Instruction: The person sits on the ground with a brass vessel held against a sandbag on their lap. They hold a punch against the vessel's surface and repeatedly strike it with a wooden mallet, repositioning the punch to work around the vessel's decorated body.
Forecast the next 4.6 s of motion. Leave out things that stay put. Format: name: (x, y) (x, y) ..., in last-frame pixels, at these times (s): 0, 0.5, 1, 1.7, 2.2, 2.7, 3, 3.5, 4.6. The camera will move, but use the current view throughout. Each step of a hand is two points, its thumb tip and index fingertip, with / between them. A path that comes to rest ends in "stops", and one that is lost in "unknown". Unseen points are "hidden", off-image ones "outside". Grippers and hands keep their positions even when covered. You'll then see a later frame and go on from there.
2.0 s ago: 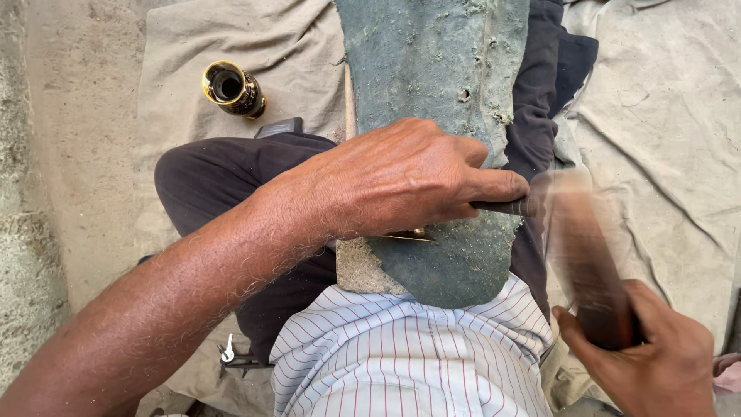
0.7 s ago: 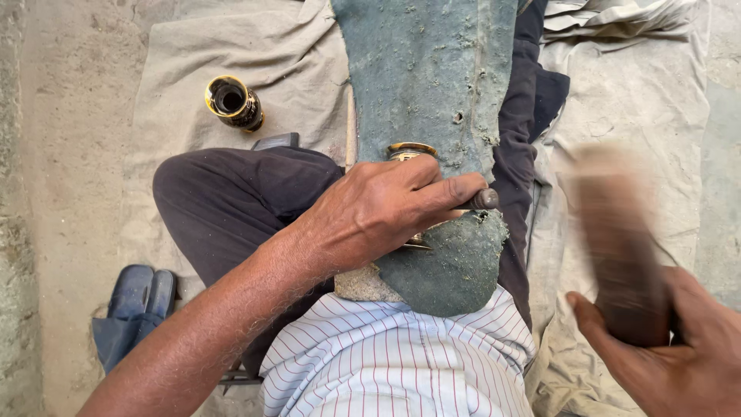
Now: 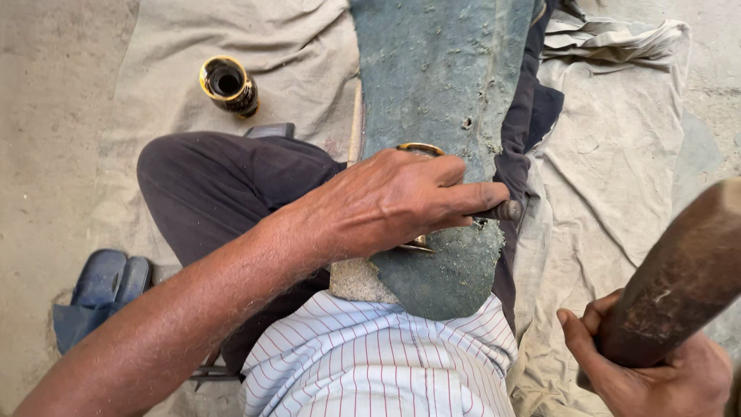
wooden mallet stick: (674, 284) (613, 276) (594, 279) (591, 237) (584, 238) (588, 246) (713, 247) (658, 255) (634, 260)
dark steel punch with ringed head: (489, 211) (491, 216) (494, 220) (457, 189) (456, 192) (468, 195) (477, 193) (482, 199) (487, 204)
left hand: (463, 221)/(500, 194) (467, 217)/(515, 195) (468, 217)/(519, 201) (451, 208)/(464, 171) (456, 213)/(473, 165) (457, 217)/(480, 168) (462, 216)/(489, 172) (460, 218)/(495, 175) (457, 223)/(504, 181)
right hand: (563, 325)/(600, 310) (561, 332)/(588, 320) (572, 336)/(609, 318) (587, 314)/(623, 278) (612, 304)/(646, 275) (598, 311)/(634, 278) (603, 314)/(647, 287) (604, 321)/(636, 300) (612, 331)/(645, 297)

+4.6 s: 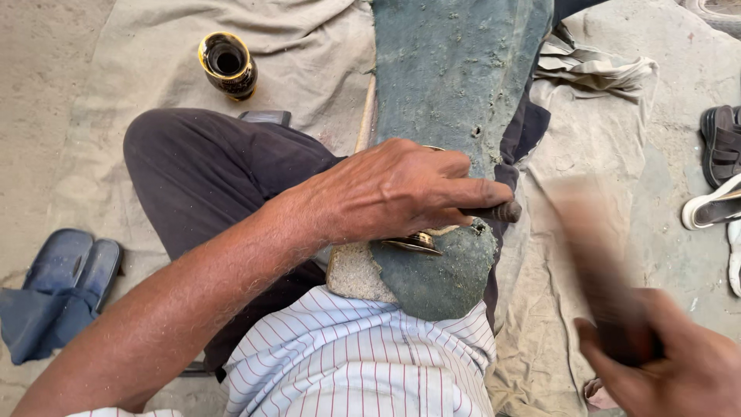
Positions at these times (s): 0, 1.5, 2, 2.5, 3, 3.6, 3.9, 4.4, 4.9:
wooden mallet stick: (602, 272) (614, 241) (646, 249) (567, 265) (579, 269) (569, 264) (581, 260) (613, 321) (510, 261)
dark steel punch with ringed head: (489, 212) (461, 194) (466, 201) (463, 205) (472, 208) (469, 209) (470, 204) (494, 200) (496, 217)
left hand: (458, 227)/(508, 192) (449, 216)/(478, 175) (456, 222)/(486, 179) (452, 221)/(485, 180) (447, 223)/(492, 183) (447, 218)/(493, 184) (447, 214)/(493, 180) (477, 223)/(521, 182) (471, 207)/(493, 204)
right hand: (578, 335)/(608, 305) (603, 309)/(638, 282) (593, 322)/(622, 290) (590, 328)/(621, 292) (580, 322)/(623, 302) (578, 320)/(623, 289) (572, 329)/(609, 304) (522, 300)/(555, 286) (470, 304)/(487, 294)

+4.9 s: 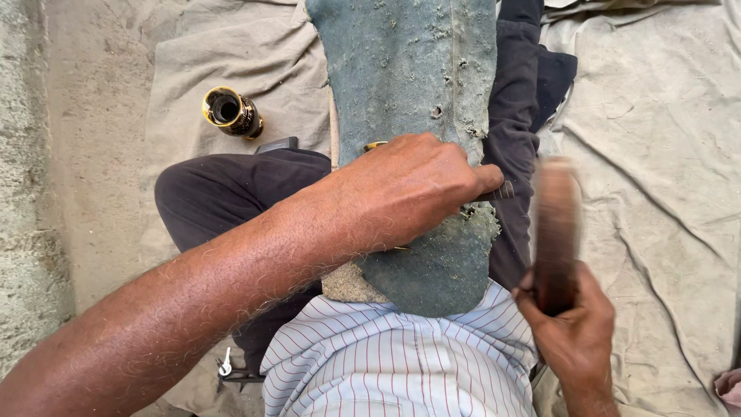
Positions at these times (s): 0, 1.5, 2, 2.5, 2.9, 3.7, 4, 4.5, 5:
wooden mallet stick: (556, 237) (622, 219) (585, 218) (694, 206) (675, 202) (577, 191) outside (562, 242) (498, 328)
dark steel punch with ringed head: (491, 193) (468, 193) (462, 202) (450, 186) (450, 193) (436, 191) (422, 178) (315, 177) (358, 236)
left hand: (457, 189)/(488, 180) (444, 217)/(476, 175) (438, 224)/(482, 183) (438, 213)/(469, 165) (435, 217)/(470, 173) (424, 210)/(448, 175) (421, 203)/(429, 157) (336, 192)/(332, 168) (358, 234)/(360, 213)
right hand: (516, 293)/(534, 279) (576, 258)/(596, 237) (592, 263)/(613, 238) (607, 263)/(639, 239) (642, 251)/(670, 223) (661, 227)/(677, 179) (661, 215)/(696, 142) (540, 262)/(571, 227) (458, 213)/(454, 193)

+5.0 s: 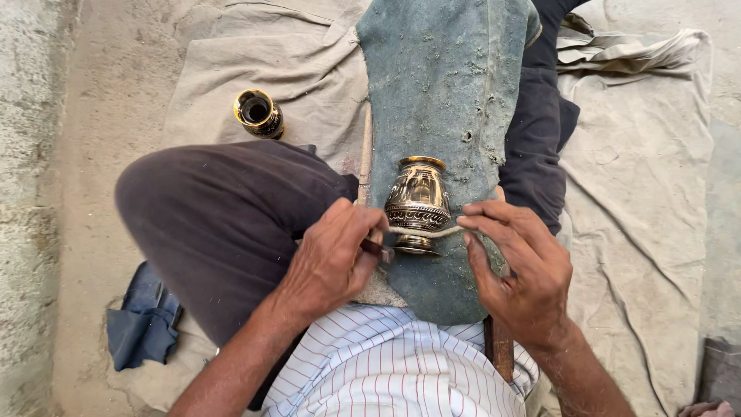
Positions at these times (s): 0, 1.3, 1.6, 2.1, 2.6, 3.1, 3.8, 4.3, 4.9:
wooden mallet stick: (501, 345) hidden hidden (501, 303) (584, 285) (529, 281) (552, 282) (565, 289) (574, 338)
dark steel punch with ringed head: (373, 248) (391, 254) (410, 252) (374, 218) (459, 162) (477, 200) (478, 203) (481, 207) (502, 210)
left hand: (372, 247)/(379, 227) (394, 266)/(386, 229) (392, 257)/(397, 240) (367, 236)/(378, 206) (449, 191)/(450, 184) (448, 220)/(468, 199) (455, 219)/(474, 208) (457, 223)/(468, 216) (481, 228)/(515, 215)
right hand: (470, 236)/(471, 218) (426, 252)/(419, 234) (439, 249)/(444, 237) (487, 322)/(506, 266) (522, 334)/(541, 282) (492, 323)/(509, 297) (510, 321)/(521, 308) (521, 341)/(529, 319) (507, 365)/(524, 363)

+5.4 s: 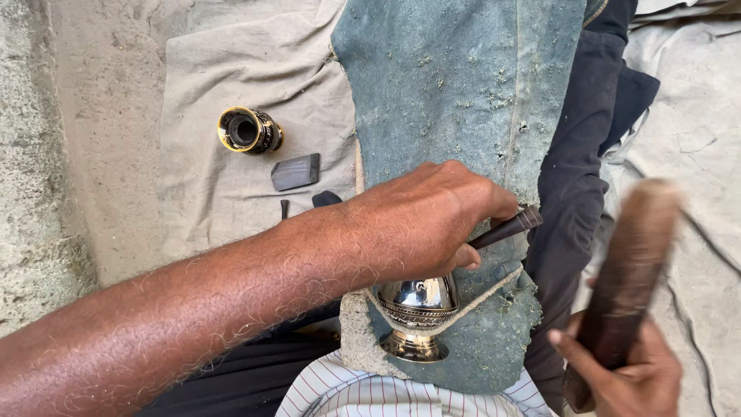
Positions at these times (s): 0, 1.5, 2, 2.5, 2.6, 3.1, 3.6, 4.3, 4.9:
wooden mallet stick: (625, 290) (740, 246) (670, 213) (692, 277) (638, 296) outside outside (648, 133) (726, 20)
dark steel punch with ringed head: (500, 232) (456, 206) (485, 214) (513, 241) (519, 255) (529, 294) (493, 208) (471, 201) (430, 201)
left hand: (477, 269)/(514, 219) (460, 244)/(455, 206) (470, 255)/(483, 206) (487, 276)/(528, 221) (486, 285)/(536, 237) (484, 314)/(534, 295) (476, 253)/(495, 207) (467, 243)/(477, 188) (445, 233)/(427, 202)
right hand: (561, 337)/(593, 297) (657, 204)/(677, 155) (614, 275)/(631, 240) (607, 363)/(625, 337) (605, 368)/(628, 349) (643, 388)/(665, 408) (653, 339)/(692, 301) (676, 223)/(679, 163) (680, 152)/(706, 70)

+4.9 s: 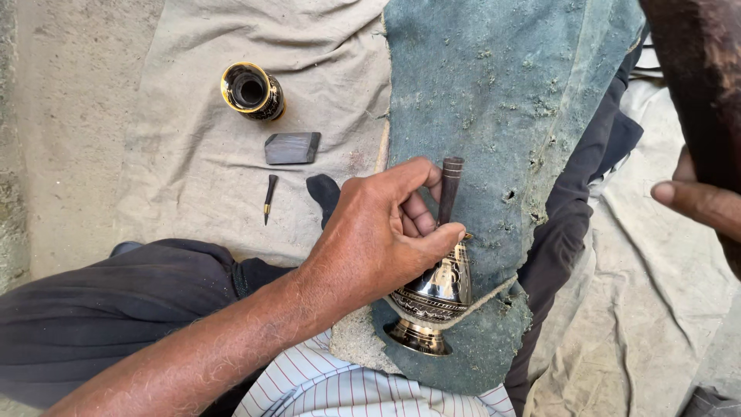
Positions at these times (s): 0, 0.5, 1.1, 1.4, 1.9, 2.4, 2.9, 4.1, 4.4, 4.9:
wooden mallet stick: (700, 93) (713, 247) (664, 332) (622, 272) outside (609, 149) (523, 109) (662, 186) (712, 262) outside
dark steel punch with ringed head: (447, 199) (509, 231) (518, 279) (531, 255) (455, 190) (462, 193) (427, 207) (486, 212) (520, 238) (537, 294)
left hand: (457, 232)/(443, 199) (499, 270)/(523, 221) (491, 305)/(538, 286) (539, 304)/(554, 242) (467, 224)/(461, 188) (467, 234)/(461, 199) (449, 235)/(432, 224) (482, 256)/(489, 223) (505, 281)/(526, 244) (498, 317)/(546, 294)
right hand: (645, 198)/(676, 132) (631, 338)/(661, 301) (647, 367)/(690, 338) (552, 394)/(549, 310) (637, 332)/(667, 271) (669, 194)/(646, 116) (624, 127)/(556, 70) (691, 263)/(696, 194) (672, 340)/(698, 301) outside

